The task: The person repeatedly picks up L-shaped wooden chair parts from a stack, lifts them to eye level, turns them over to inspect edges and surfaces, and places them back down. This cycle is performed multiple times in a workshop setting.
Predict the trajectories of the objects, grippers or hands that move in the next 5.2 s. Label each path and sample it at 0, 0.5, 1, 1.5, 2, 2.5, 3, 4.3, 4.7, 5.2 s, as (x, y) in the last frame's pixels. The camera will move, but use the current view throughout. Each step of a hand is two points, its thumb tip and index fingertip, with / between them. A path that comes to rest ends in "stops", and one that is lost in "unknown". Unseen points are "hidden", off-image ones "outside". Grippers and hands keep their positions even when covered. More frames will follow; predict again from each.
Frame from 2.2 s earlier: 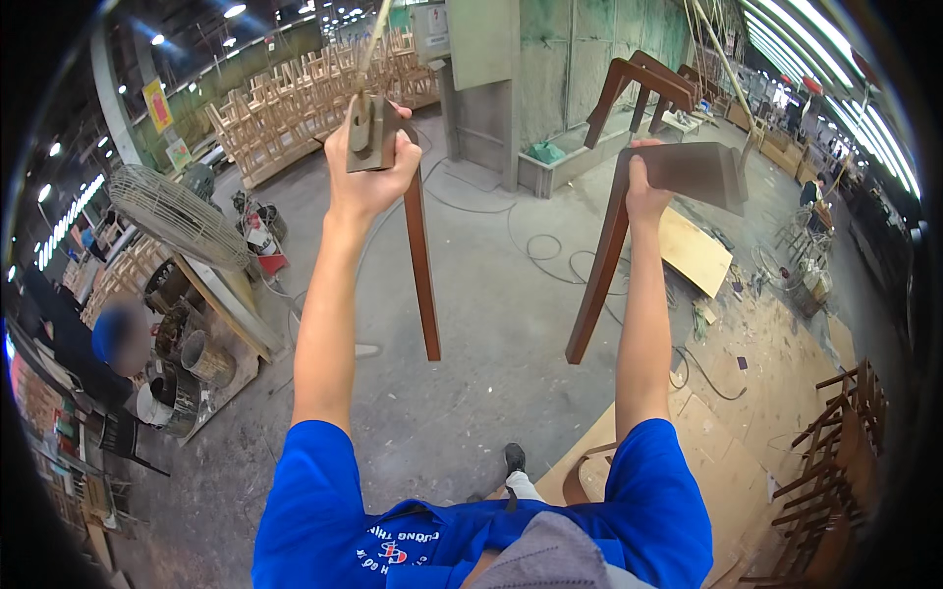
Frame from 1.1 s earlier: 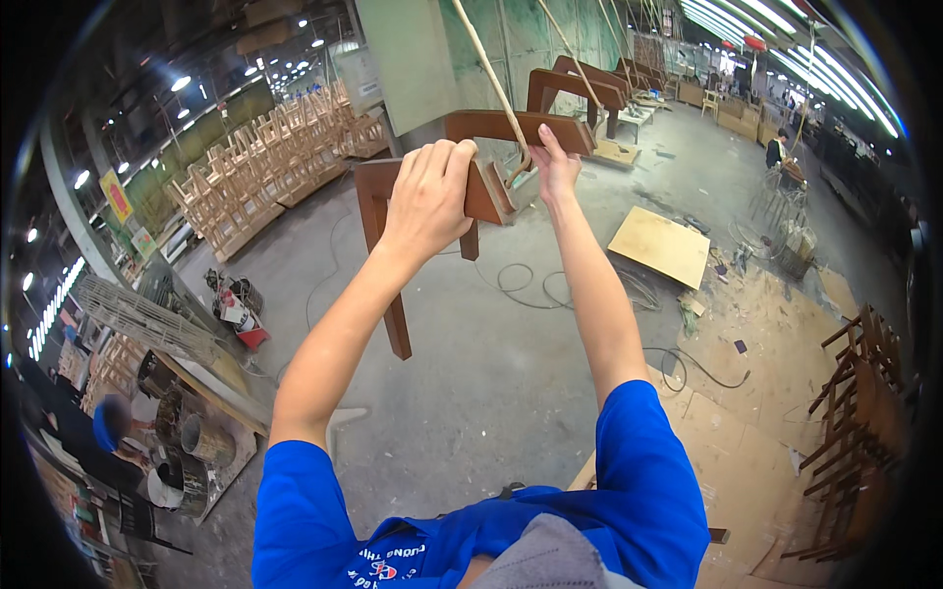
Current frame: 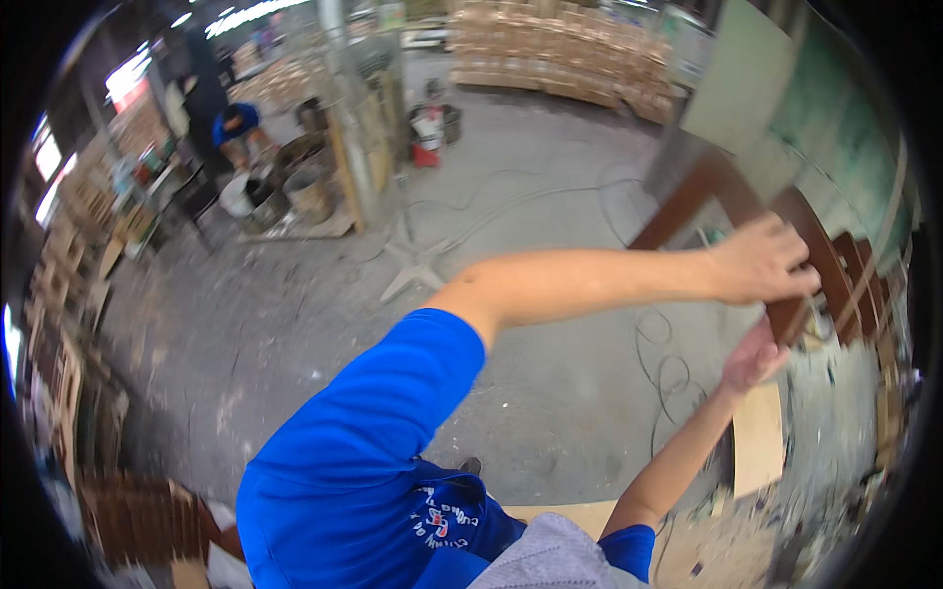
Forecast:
L-shaped brown wooden chair part: (722, 177) (764, 196) stops
L-shaped brown wooden chair part: hidden hidden outside outside outside outside outside (136, 542) (147, 484) (150, 399)
L-shaped brown wooden chair part: hidden hidden (222, 536) (222, 536) (222, 536) (222, 536) (222, 535) (129, 531) (231, 583) (314, 500)
left hand: (784, 284)/(804, 283) (445, 385)/(455, 356) (289, 563)/(288, 559) (349, 577)/(353, 575) outside outside outside (134, 548)/(133, 532) (129, 470)/(137, 460) (137, 398)/(128, 388)
right hand: (778, 349)/(797, 302) (690, 315)/(698, 306) (271, 457)/(269, 450) (228, 471)/(229, 467) (196, 522)/(199, 520) (237, 528)/(237, 520) (244, 530)/(237, 520) (171, 539)/(176, 531) (280, 559)/(306, 566) (377, 448)/(414, 447)

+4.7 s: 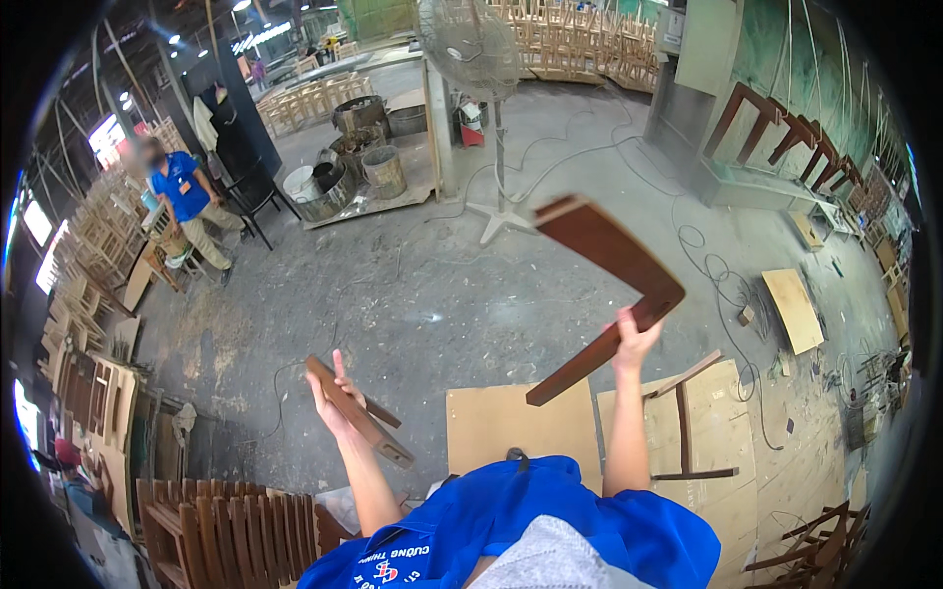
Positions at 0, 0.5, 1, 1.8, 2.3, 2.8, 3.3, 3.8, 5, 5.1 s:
L-shaped brown wooden chair part: (336, 395) (415, 223) (467, 121) (518, 73) (537, 48) (541, 51) (543, 56) (497, 101) (458, 71) (444, 90)
L-shaped brown wooden chair part: (648, 280) (648, 217) (569, 128) (424, 64) (426, 54) (428, 43) (431, 30) (457, 12) (537, 7) (537, 7)
long metal hanging hook: hidden hidden hidden (466, 12) (482, 0) (486, 4) (495, 4) (482, 5) (542, 14) (547, 20)
left hand: (310, 376)/(321, 361) (399, 219)/(388, 206) (510, 132)/(491, 113) (519, 75)/(513, 52) (535, 65)/(558, 48) (535, 68)/(565, 51) (538, 68)/(566, 50) (540, 79)/(539, 66) (505, 54)/(450, 41) (458, 51)/(403, 55)
right hand: (622, 309)/(645, 298) (642, 207)/(662, 198) (548, 122)/(551, 120) (398, 60)/(396, 55) unknown

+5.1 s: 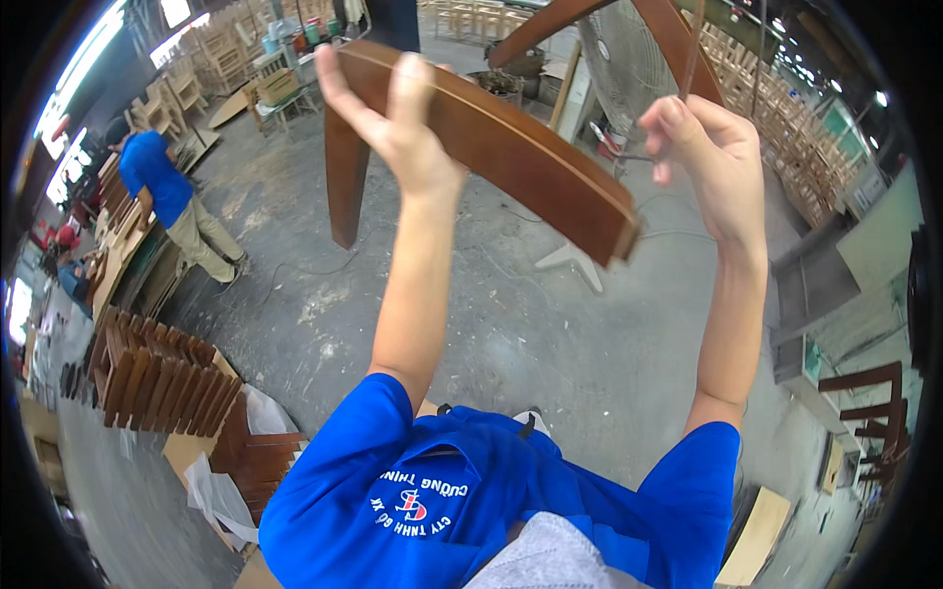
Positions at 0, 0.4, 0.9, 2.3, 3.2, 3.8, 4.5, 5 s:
L-shaped brown wooden chair part: (449, 115) (397, 70) (444, 6) (650, 42) (659, 94) (579, 64) (460, 46) (490, 115)
L-shaped brown wooden chair part: (648, 12) (648, 12) (648, 12) (648, 12) (846, 170) hidden hidden (775, 533)
long metal hanging hook: (691, 62) (731, 73) (769, 116) (822, 178) (663, 21) outside hidden hidden
left hand: (420, 67)/(331, 55) (340, 23)/(278, 32) outside (652, 150)/(674, 41) (693, 100)/(696, 71) (652, 58)/(656, 11) (550, 22)/outside (547, 110)/(550, 87)
right hand: (664, 103)/(642, 127) (706, 135)/(661, 153) (756, 184)/(691, 151) (767, 350)/(681, 265) (833, 230)/(864, 222) unknown

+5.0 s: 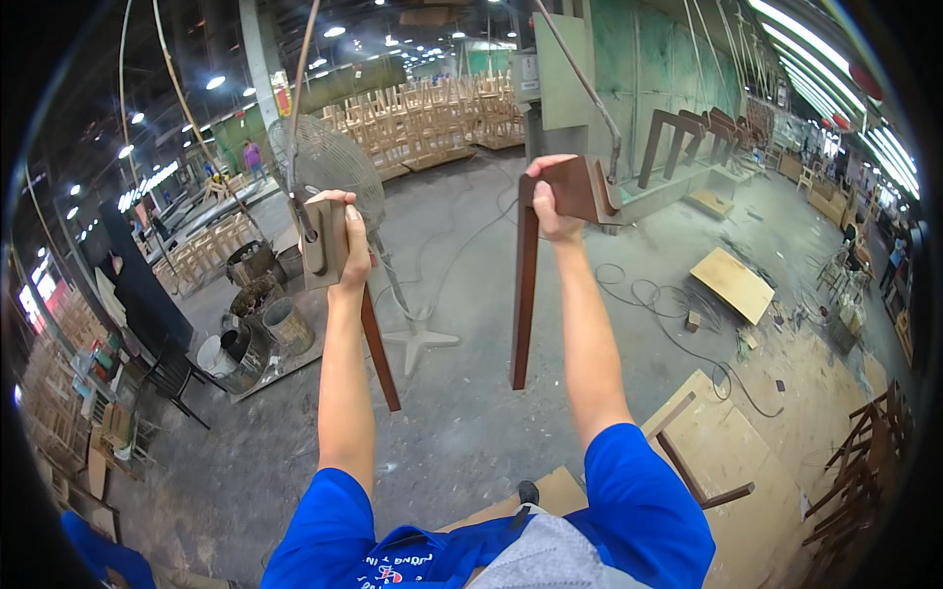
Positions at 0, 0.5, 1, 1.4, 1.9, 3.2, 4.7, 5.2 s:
L-shaped brown wooden chair part: (333, 236) (387, 222) (447, 190) (472, 173) (453, 142) stops
L-shaped brown wooden chair part: (557, 188) (544, 168) (529, 134) (521, 133) (550, 137) stops
long metal hanging hook: (299, 81) (379, 62) (428, 83) hidden hidden hidden hidden hidden
left hand: (351, 215)/(346, 204) (394, 199)/(383, 181) (455, 181)/(447, 158) (469, 182)/(468, 151) (444, 416)/(402, 394) (565, 564)/(572, 543) outside outside
right hand: (539, 191)/(540, 173) (545, 168)/(559, 142) (532, 148)/(548, 130) (524, 141)/(540, 127) (484, 337)/(484, 333) outside outside outside

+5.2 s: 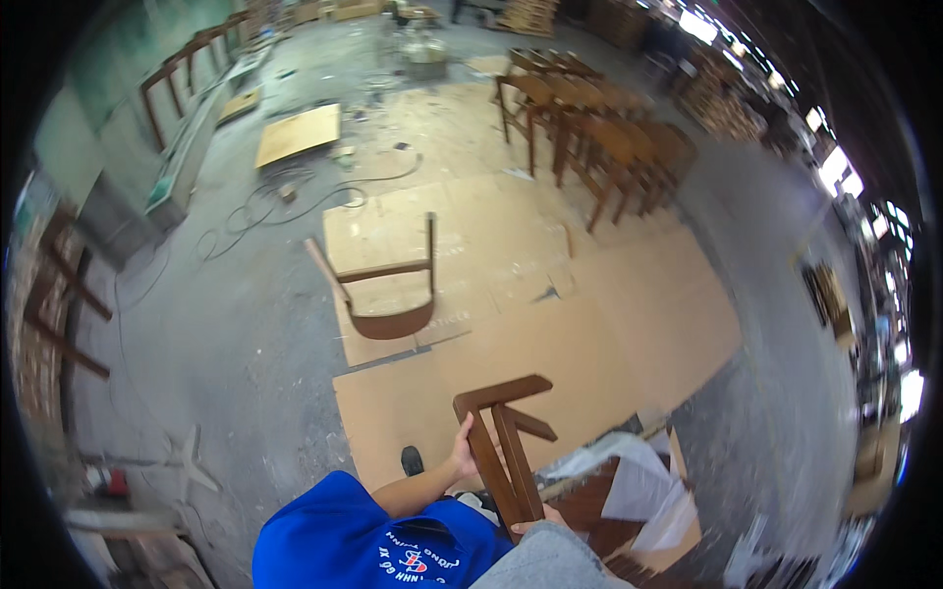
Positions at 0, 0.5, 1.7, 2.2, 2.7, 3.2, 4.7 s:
L-shaped brown wooden chair part: (505, 420) (229, 307) (30, 299) hidden hidden hidden hidden
L-shaped brown wooden chair part: (471, 405) (272, 328) (116, 500) hidden hidden hidden hidden
left hand: (470, 415)/(500, 422) (286, 350)/(312, 316) (122, 487)/(102, 482) unknown
right hand: (513, 529)/(517, 511) (413, 437)/(409, 399) (78, 276)/(88, 262) unknown

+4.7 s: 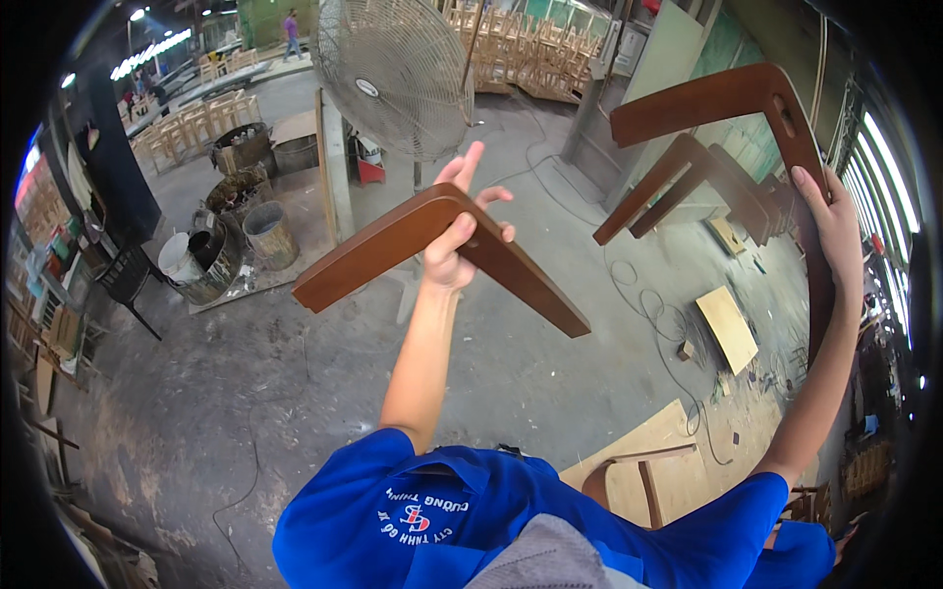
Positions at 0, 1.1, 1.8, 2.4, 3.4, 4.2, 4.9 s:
L-shaped brown wooden chair part: (766, 88) (641, 64) (641, 64) (641, 64) (641, 64) (641, 64) (616, 62)
L-shaped brown wooden chair part: (439, 214) (483, 224) (781, 276) (777, 176) (726, 114) (757, 180) (724, 177)
long metal hanging hook: (614, 52) (512, 21) (512, 21) (512, 21) (512, 21) (512, 21) outside
long metal hanging hook: (471, 47) (522, 67) (514, 79) (500, 97) (711, 95) (796, 214) outside
left hand: (472, 218)/(456, 149) (556, 240)/(538, 151) (512, 192)/(529, 184) (493, 202)/(493, 142) (681, 354)/(716, 277) (704, 288)/(711, 262) (510, 72)/(494, 23)
right hand: (798, 169)/(798, 171) (562, 303)/(590, 246) (748, 384)/(772, 377) (788, 305)/(807, 279) (745, 209)/(754, 179) (706, 140)/(723, 125) (680, 160)/(759, 138)

